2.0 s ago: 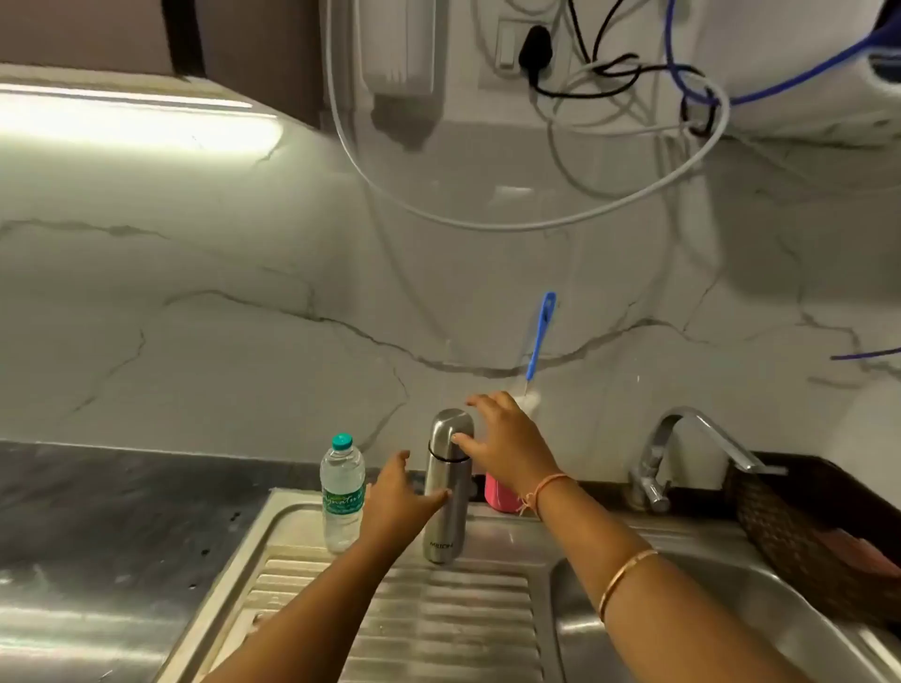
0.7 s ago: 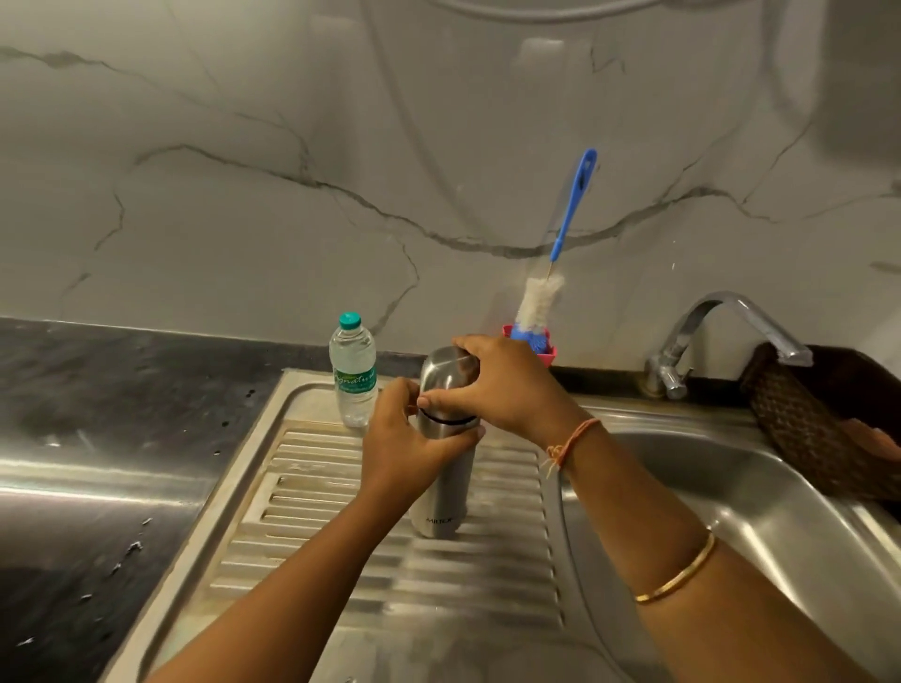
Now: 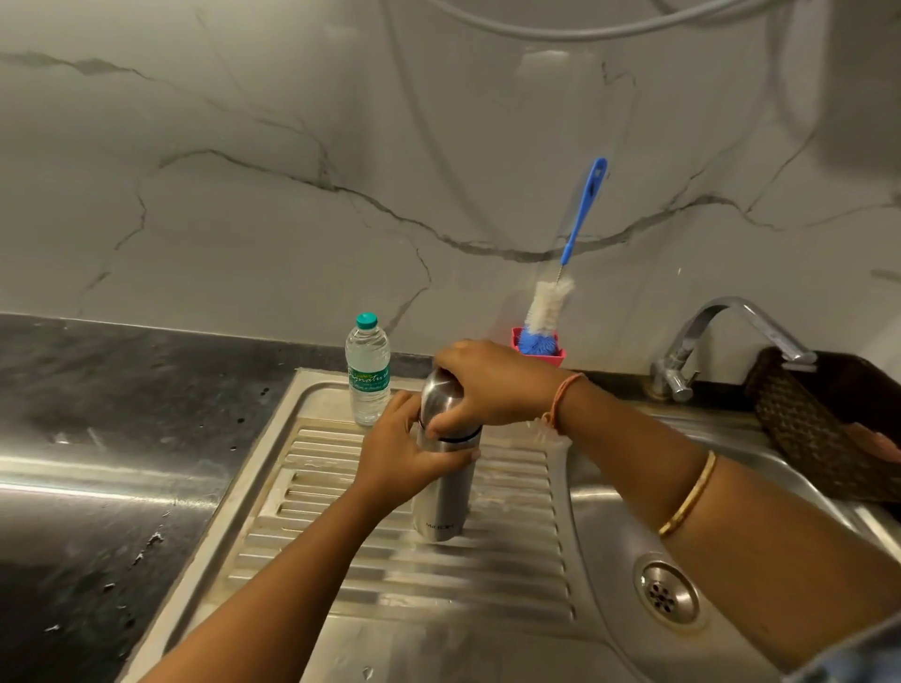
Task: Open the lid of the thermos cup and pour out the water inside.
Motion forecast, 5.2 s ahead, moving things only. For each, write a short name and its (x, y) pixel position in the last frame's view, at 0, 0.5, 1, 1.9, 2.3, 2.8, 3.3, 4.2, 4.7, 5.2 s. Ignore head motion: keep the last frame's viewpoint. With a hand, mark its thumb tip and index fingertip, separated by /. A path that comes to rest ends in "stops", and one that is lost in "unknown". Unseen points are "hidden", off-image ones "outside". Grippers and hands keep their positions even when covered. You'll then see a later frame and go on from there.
steel thermos cup lid: (448, 404) (447, 403) (447, 406) (446, 403) (458, 375) (538, 440) (525, 476) (522, 483) stops
right hand: (422, 426)/(427, 377) (428, 416)/(445, 374) (449, 423)/(412, 370) (414, 402)/(454, 369) (443, 369)/(457, 332) (521, 438)/(542, 418) (507, 483)/(523, 449) (422, 408)/(442, 379) (432, 411)/(441, 384) (427, 412)/(445, 389)

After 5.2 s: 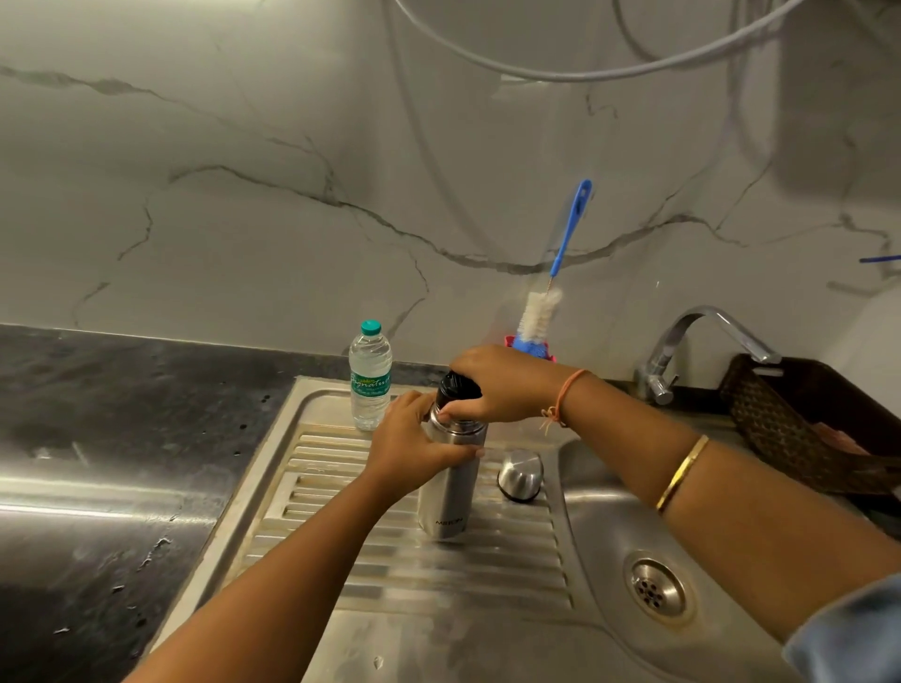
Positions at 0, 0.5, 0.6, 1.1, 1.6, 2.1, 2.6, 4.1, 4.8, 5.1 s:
stainless steel thermos body: (449, 482) (447, 480) (446, 480) (445, 478) (445, 478) (446, 478) (446, 475) (449, 466) (440, 507) (523, 559)
black thermos stopper: (458, 390) (458, 396) (454, 390) (453, 398) (451, 387) (452, 387) (453, 384) (524, 528) stops
left hand: (481, 446)/(456, 406) (476, 453)/(453, 396) (473, 450)/(448, 394) (464, 436)/(438, 389) (465, 437)/(443, 389) (466, 440)/(450, 386) (469, 444)/(443, 393) (474, 450)/(445, 404) (476, 483)/(425, 447) (567, 543)/(503, 495)
right hand: (436, 408)/(451, 388) (454, 416)/(421, 378) (433, 406)/(436, 377) (467, 420)/(415, 384) (438, 413)/(421, 361) (423, 398)/(444, 362) (432, 398)/(441, 366) (501, 548)/(525, 511) (449, 548)/(489, 458) (495, 571)/(526, 497)

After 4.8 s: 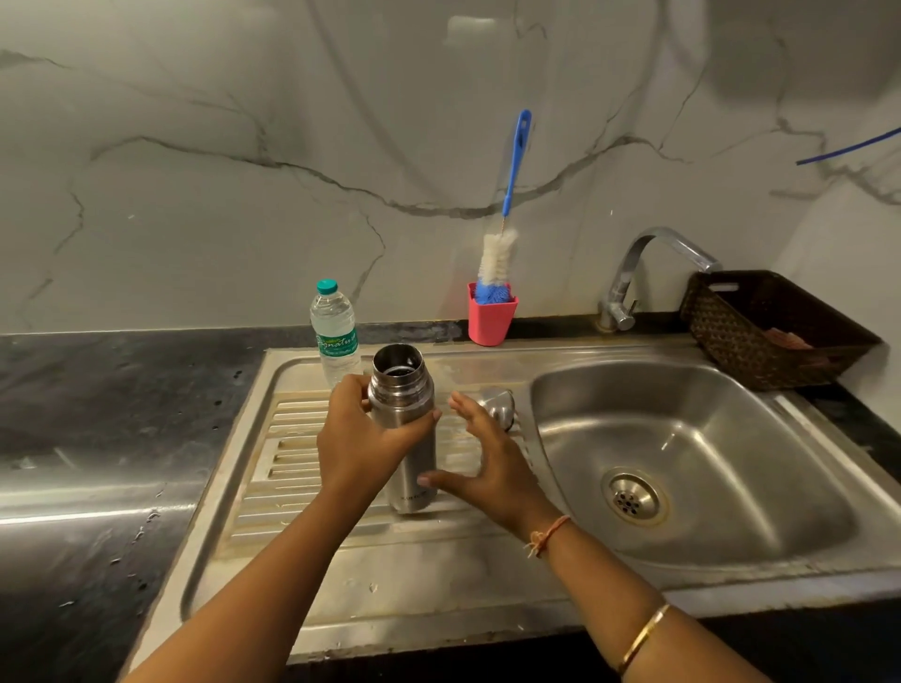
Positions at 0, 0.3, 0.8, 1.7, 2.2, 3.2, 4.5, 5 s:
stainless steel thermos body: (407, 439) (486, 471) (667, 455) (672, 452) (677, 444) (688, 443) (694, 437) (694, 435)
left hand: (438, 412)/(387, 387) (524, 450)/(463, 419) (610, 511)/(594, 473) (595, 528)/(560, 500) (593, 534)/(560, 502) (602, 533)/(562, 484) (606, 533)/(564, 486) (590, 533)/(562, 484)
right hand: (420, 474)/(451, 391) (463, 486)/(485, 418) (636, 468)/(657, 398) (643, 465)/(641, 412) (650, 460)/(646, 403) (657, 464)/(656, 411) (660, 455)/(659, 403) (661, 454)/(661, 403)

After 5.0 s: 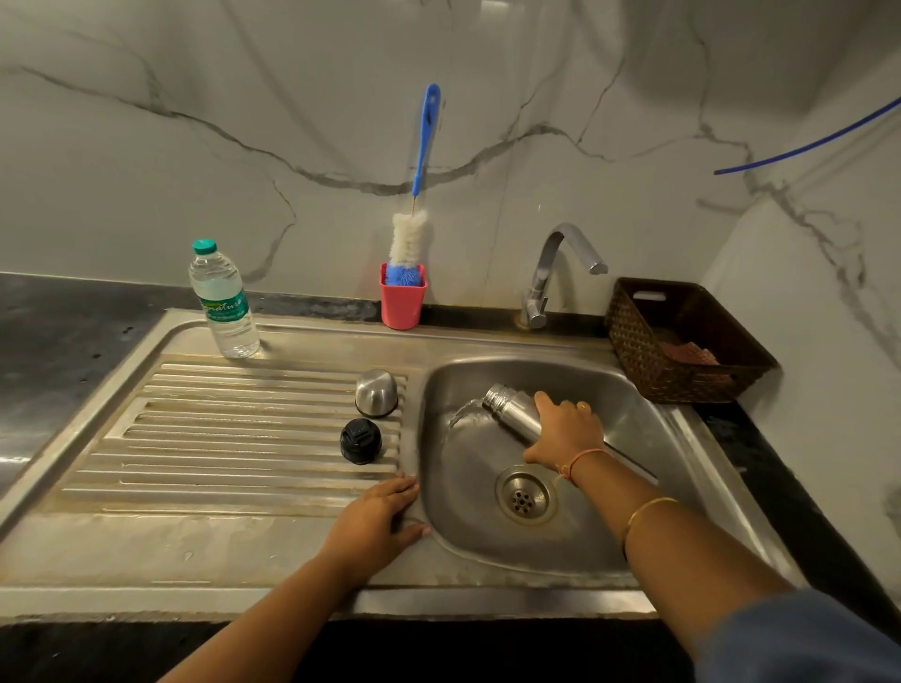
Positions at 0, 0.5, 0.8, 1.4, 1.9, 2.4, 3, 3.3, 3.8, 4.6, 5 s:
stainless steel thermos body: (562, 438) (562, 436) (561, 433) (565, 435) (564, 430) (567, 415) (559, 408) (556, 387) (551, 355) (553, 371) (560, 401)
left hand: (430, 523)/(420, 473) (430, 520)/(422, 469) (431, 520)/(423, 470) (430, 529)/(419, 485) (424, 530)/(411, 498) (423, 532)/(413, 506) (422, 531)/(412, 505) (422, 530)/(411, 503) (425, 529)/(414, 494) (432, 532)/(416, 487) (427, 530)/(419, 480)
right hand: (525, 453)/(539, 403) (523, 452)/(538, 404) (521, 452)/(536, 402) (525, 453)/(540, 402) (524, 454)/(538, 403) (527, 439)/(535, 387) (528, 421)/(515, 371) (517, 400)/(502, 362) (508, 389)/(487, 355) (512, 402)/(497, 363) (513, 416)/(507, 391)

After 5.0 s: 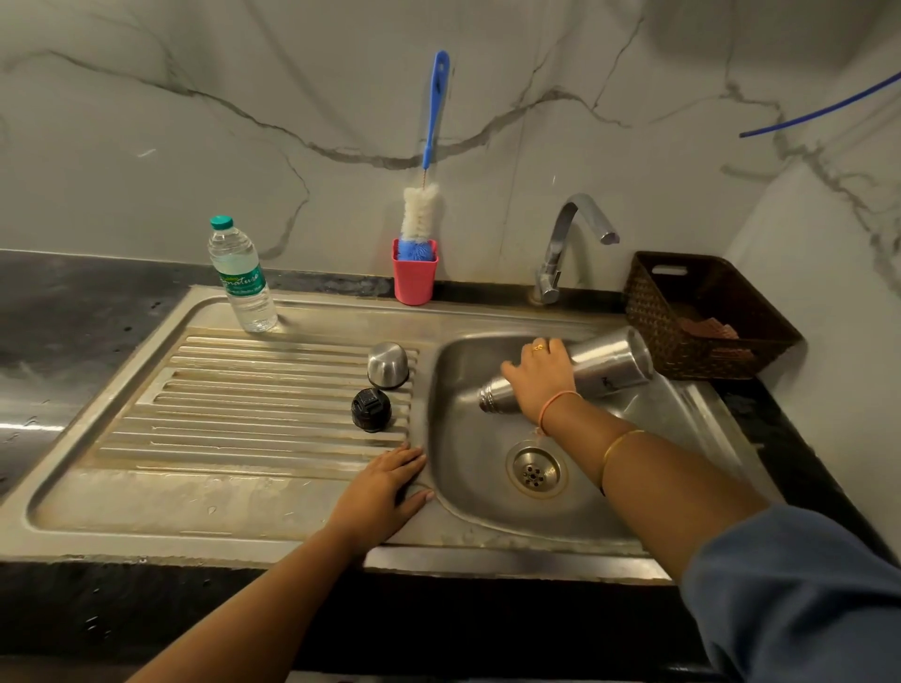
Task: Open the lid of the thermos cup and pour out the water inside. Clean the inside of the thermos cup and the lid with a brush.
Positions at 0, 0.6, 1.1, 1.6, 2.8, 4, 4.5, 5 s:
stainless steel thermos body: (569, 373) (537, 426) (424, 433) (273, 453) (279, 303) (281, 313) stops
left hand: (433, 493)/(427, 448) (432, 494)/(424, 450) (346, 482)/(323, 420) (241, 456)/(234, 388) (300, 365)/(280, 329) (309, 434)/(284, 393) (352, 464)/(332, 414) (359, 463)/(327, 415)
right hand: (521, 387)/(515, 364) (514, 451)/(497, 405) (390, 448)/(387, 394) (204, 449)/(242, 398) (279, 343)/(296, 295) (351, 337)/(343, 308) (463, 238)/(452, 215) (436, 143)/(426, 143)

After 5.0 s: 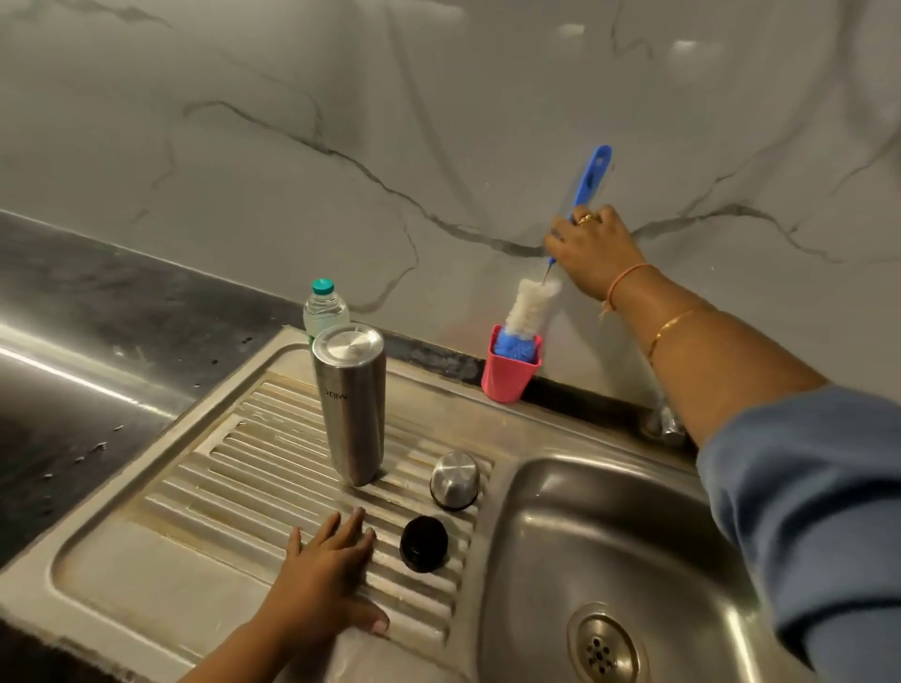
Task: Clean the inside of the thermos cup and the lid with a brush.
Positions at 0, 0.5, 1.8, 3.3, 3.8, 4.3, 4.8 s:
stainless steel thermos body: (353, 406) (353, 406) (353, 406) (353, 406) (353, 407) (341, 410) (275, 465)
blue and white bottle brush: (553, 258) (557, 255) (642, 274) (626, 384) (624, 404) (616, 404) (624, 468)
left hand: (393, 619)/(375, 521) (392, 614)/(377, 523) (377, 620)/(375, 524) (349, 522)/(323, 467) (366, 459)/(332, 390) (363, 449)/(340, 395) (321, 483)/(282, 446)
right hand: (574, 244)/(562, 239) (574, 243)/(575, 241) (694, 254)/(696, 271) (651, 426)/(667, 431) (646, 426)/(659, 432) (628, 427)/(646, 430) (641, 507)/(653, 509)

